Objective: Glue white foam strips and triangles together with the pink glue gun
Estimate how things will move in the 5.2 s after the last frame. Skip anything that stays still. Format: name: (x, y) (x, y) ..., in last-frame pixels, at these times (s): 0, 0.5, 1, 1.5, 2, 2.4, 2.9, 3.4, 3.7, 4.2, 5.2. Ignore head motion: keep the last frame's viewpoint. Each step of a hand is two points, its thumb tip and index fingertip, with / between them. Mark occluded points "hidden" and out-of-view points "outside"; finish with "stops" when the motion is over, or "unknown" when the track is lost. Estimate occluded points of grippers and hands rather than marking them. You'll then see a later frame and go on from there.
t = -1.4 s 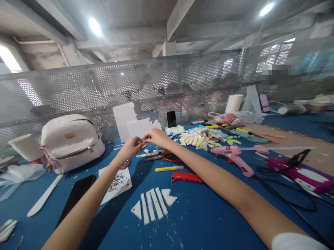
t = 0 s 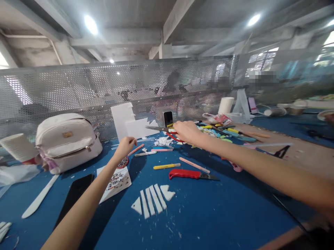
scissors with red and yellow handles: (165, 130) (156, 138) (160, 139) (161, 154) stops
thin clear thread: (139, 140) (138, 139) (136, 139) (138, 139) (139, 134) (143, 132) (142, 127) (144, 130) (143, 132) stops
right hand: (174, 135)/(175, 129) (161, 140)/(161, 134) (165, 140)/(164, 134) (167, 153)/(166, 148) (139, 134)/(138, 132) (144, 126)/(144, 124) (151, 125)/(151, 123) (146, 123)/(146, 122) (142, 123)/(143, 123) (143, 131)/(142, 130) (141, 137)/(141, 135)

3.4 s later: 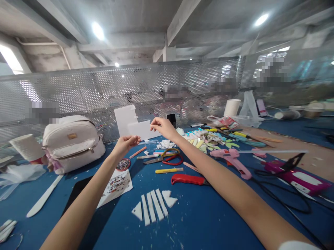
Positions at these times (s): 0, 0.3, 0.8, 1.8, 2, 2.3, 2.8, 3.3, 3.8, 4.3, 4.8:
thin clear thread: (146, 133) (145, 135) (143, 136) (144, 137) (144, 136) (143, 137) (143, 135) (141, 137) stops
left hand: (137, 135)/(139, 136) (141, 139)/(141, 139) (141, 137)/(143, 138) (137, 134)/(140, 134) (137, 134)/(139, 134) (137, 135)/(139, 134) (137, 135)/(140, 134) (138, 134)/(140, 135) (136, 132)/(138, 132) (131, 130)/(133, 130) (131, 130)/(133, 130)
right hand: (148, 125)/(148, 125) (144, 126)/(145, 126) (144, 134)/(143, 133) (143, 140)/(142, 138) (141, 137)/(141, 136) (140, 137)/(139, 136) (141, 135)/(140, 133) (140, 138)/(140, 136) (139, 143)/(139, 143) (139, 142)/(138, 141) (139, 137)/(139, 137)

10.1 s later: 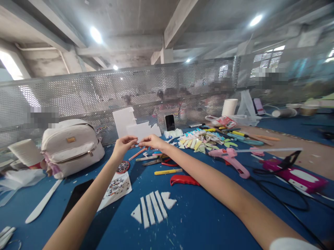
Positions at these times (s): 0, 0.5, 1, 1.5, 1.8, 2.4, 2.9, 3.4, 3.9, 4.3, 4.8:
thin clear thread: (138, 142) (138, 142) (138, 142) (136, 142) (135, 142) (132, 142) (137, 143) (141, 141) (145, 131) (152, 123) (142, 144)
left hand: (135, 137)/(135, 137) (135, 138)/(136, 138) (131, 134)/(135, 136) (129, 133)/(133, 135) (129, 133)/(133, 135) (117, 129)/(122, 131) (143, 143)/(143, 146) (144, 146)/(144, 147) (137, 141)/(138, 141) (139, 146)/(139, 147) (122, 163)/(121, 161)
right hand: (138, 145)/(138, 145) (138, 142)/(137, 143) (137, 141)/(136, 141) (136, 144)/(135, 144) (136, 144)/(135, 144) (138, 145)/(137, 145) (134, 141)/(133, 140) (136, 135)/(135, 134) (150, 120)/(149, 119) (153, 117)/(151, 116) (143, 141)/(144, 143)

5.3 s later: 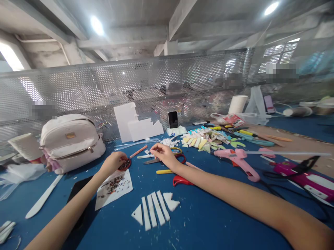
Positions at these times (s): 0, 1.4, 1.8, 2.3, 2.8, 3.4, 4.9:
left hand: (128, 160)/(127, 158) (125, 177)/(122, 179) (119, 168)/(118, 167) (124, 165)/(124, 162) (125, 164)/(124, 161) (122, 164)/(120, 163) (129, 165)/(128, 163)

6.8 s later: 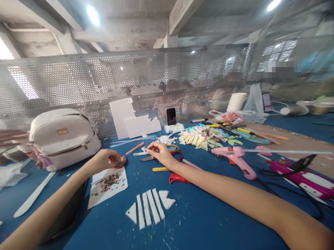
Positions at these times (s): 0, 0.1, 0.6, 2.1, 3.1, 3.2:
thin clear thread: (146, 149) (146, 149) (146, 150) (139, 171) stops
left hand: (120, 163)/(118, 162) (120, 170)/(117, 169) (120, 171)/(118, 171) (134, 171)/(131, 167) stops
right hand: (146, 150)/(145, 149) (146, 150)/(145, 149) (145, 150)/(145, 149) (140, 171)/(143, 171) (143, 174)/(145, 176) (142, 174)/(145, 176)

